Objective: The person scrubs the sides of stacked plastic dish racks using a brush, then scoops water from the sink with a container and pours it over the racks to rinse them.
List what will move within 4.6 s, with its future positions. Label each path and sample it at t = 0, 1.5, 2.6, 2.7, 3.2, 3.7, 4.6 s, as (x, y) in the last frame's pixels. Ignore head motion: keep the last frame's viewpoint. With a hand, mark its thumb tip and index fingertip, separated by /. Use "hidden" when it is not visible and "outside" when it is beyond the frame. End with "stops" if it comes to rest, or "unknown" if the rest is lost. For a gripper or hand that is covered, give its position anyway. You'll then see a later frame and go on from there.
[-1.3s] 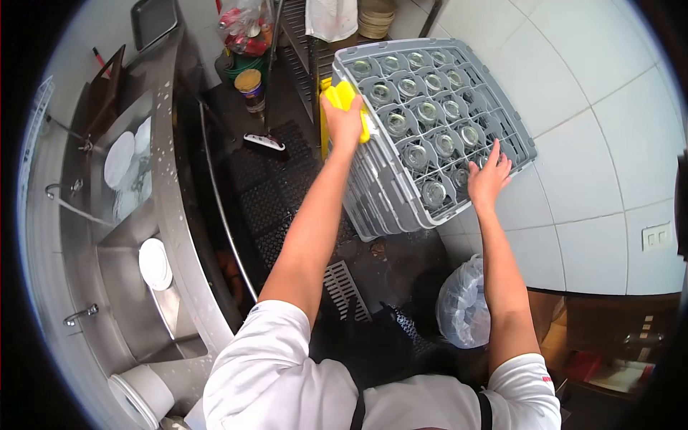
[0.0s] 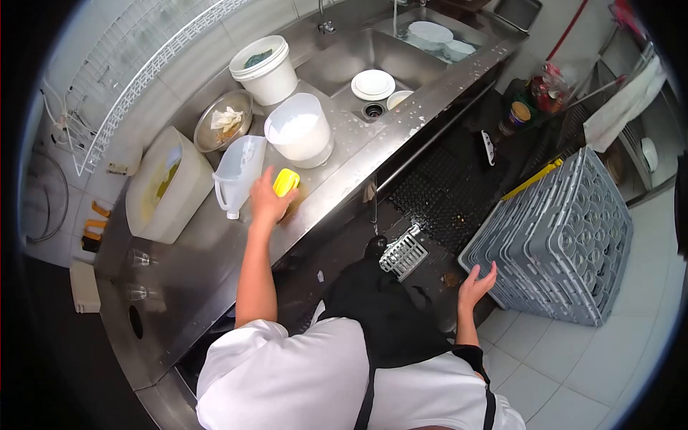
yellow scrub brush: (285, 183) (301, 181) stops
translucent cut plastic jug scoop: (239, 174) (401, 50) (408, 72) (416, 63) (491, 32) (582, 234) (587, 352)
left hand: (288, 192)/(269, 169) (421, 24)/(412, 26) (434, 41)/(429, 33) (426, 40)/(419, 33) (459, 44)/(452, 43) (573, 179)/(573, 177) (583, 297)/(594, 305)
right hand: (477, 267)/(494, 263) (422, 31)/(426, 29) (434, 43)/(437, 52) (442, 39)/(441, 47) (512, 23)/(506, 29) (608, 258)/(601, 255) (595, 373)/(582, 373)

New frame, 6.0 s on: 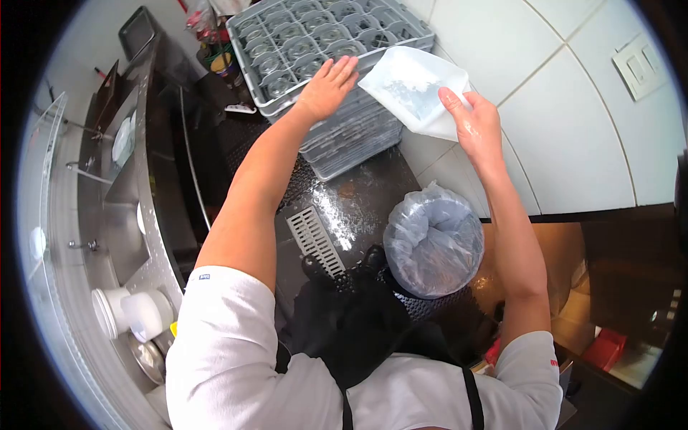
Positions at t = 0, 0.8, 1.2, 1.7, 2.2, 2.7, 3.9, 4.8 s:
translucent cut plastic jug scoop: (417, 91) (368, 110) (322, 115) (352, 115) (472, 201) (469, 251) (499, 264) (263, 115)
brown scrap of debris: (346, 191) (346, 191) (346, 191) (346, 191) (346, 191) (346, 191) (426, 205) hidden
left hand: (341, 89)/(355, 72) (268, 149)/(288, 133) (275, 110)/(281, 87) (270, 140)/(276, 117) (257, 240)/(251, 233) (327, 219)/(328, 212) (422, 249)/(424, 219) (144, 297)/(143, 288)
right hand: (442, 91)/(446, 106) (405, 113)/(405, 121) (336, 120)/(358, 121) (378, 121)/(386, 128) (482, 224)/(474, 237) (476, 273)/(474, 267) (508, 301)/(506, 290) (296, 120)/(300, 116)

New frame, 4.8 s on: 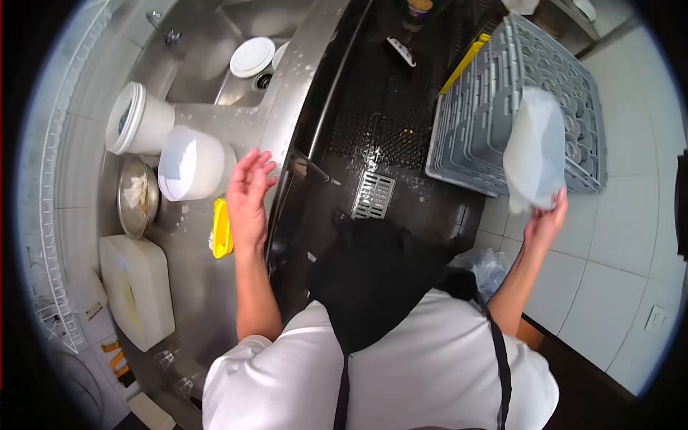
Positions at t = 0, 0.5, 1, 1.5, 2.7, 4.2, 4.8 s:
translucent cut plastic jug scoop: (535, 148) outside outside outside (568, 138) (593, 253) (594, 261)
left hand: (259, 168)/(256, 151) (129, 185)/(127, 176) (155, 79)/(147, 80) (186, 64)/(173, 73) (324, 144)/(329, 121) (568, 182)/(582, 187) (558, 174)/(585, 180)
right hand: (562, 193)/(555, 183) outside outside outside (589, 181)/(582, 190) (600, 266)/(590, 266) (596, 277)/(589, 278)

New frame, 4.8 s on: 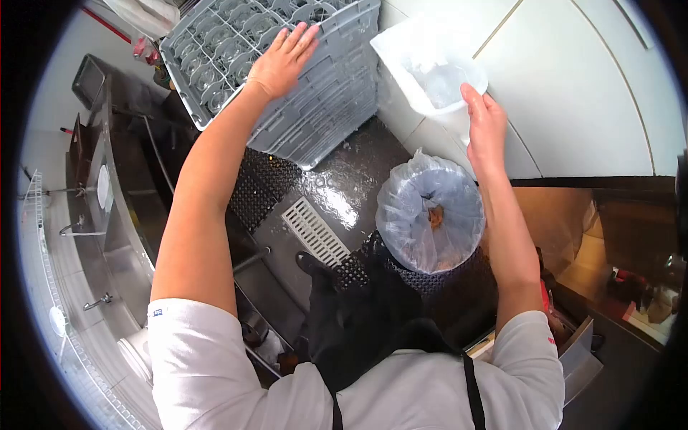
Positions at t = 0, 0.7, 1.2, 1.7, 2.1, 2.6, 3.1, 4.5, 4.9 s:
translucent cut plastic jug scoop: (432, 75) (384, 125) (387, 172) (360, 184) (401, 239) (332, 230) (243, 219) (399, 268) (244, 247)
left hand: (296, 76)/(317, 36) (296, 74)/(313, 41) (319, 254)/(305, 229) (310, 330)/(292, 322) (311, 329)/(297, 322) (317, 344)/(304, 339) (311, 342)/(299, 339) (275, 316)/(264, 309) (261, 267)/(283, 255)
right hand: (466, 84)/(460, 97) (411, 138)/(420, 157) (404, 188)/(405, 196) (382, 196)/(383, 204) (427, 261)/(426, 272) (332, 233)/(345, 228) (274, 228)/(283, 235) (396, 264)/(398, 265) (277, 266)/(279, 257)

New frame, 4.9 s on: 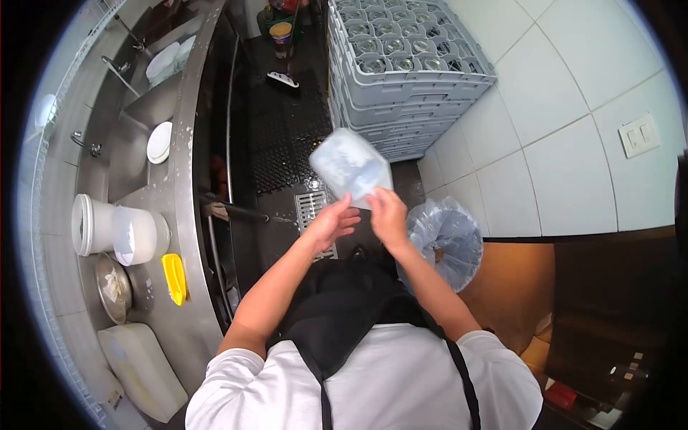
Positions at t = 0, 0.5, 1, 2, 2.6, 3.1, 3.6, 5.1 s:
translucent cut plastic jug scoop: (350, 168) (232, 86) (172, 41) (170, 53) (180, 74) (168, 54) outside (284, 4)
left hand: (346, 193)/(351, 202) (229, 116)/(249, 109) (159, 59)/(172, 57) (179, 62)/(167, 70) (177, 69)/(172, 80) (149, 64)/(149, 66) (209, 1)/(208, 2) (265, 1)/(268, 3)
right hand: (370, 196)/(374, 191) (259, 138)/(253, 119) (343, 60)/(349, 48) (331, 25)/(327, 9) (330, 24)/(326, 9) (330, 23)/(330, 13) (325, 12)/(328, 10) (327, 18)/(325, 8)

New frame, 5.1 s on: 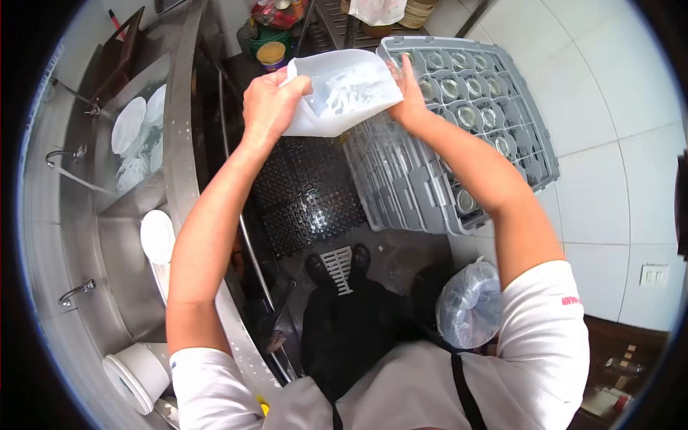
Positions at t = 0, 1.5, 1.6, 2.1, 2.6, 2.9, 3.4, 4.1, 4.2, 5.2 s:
translucent cut plastic jug scoop: (340, 92) (302, 153) (296, 158) (312, 180) (330, 131) (389, 110) (269, 208) (215, 285) (220, 275) (262, 248)
left hand: (303, 86)/(302, 79) (280, 171)/(278, 160) (277, 176)/(274, 165) (302, 197)/(295, 194) (360, 164)/(343, 150) (385, 145)/(371, 121) (235, 216)/(248, 203) (209, 306)/(216, 285) (216, 294)/(224, 278) (254, 271)/(265, 259)
right hand: (383, 88)/(377, 68) (369, 140)/(363, 122) (372, 150)/(367, 133) (394, 191)/(390, 171) (390, 127)/(381, 111) (405, 169)/(397, 147) (434, 187)/(431, 162) (439, 172)/(440, 159) (439, 171)/(442, 159) (443, 174)/(442, 168)

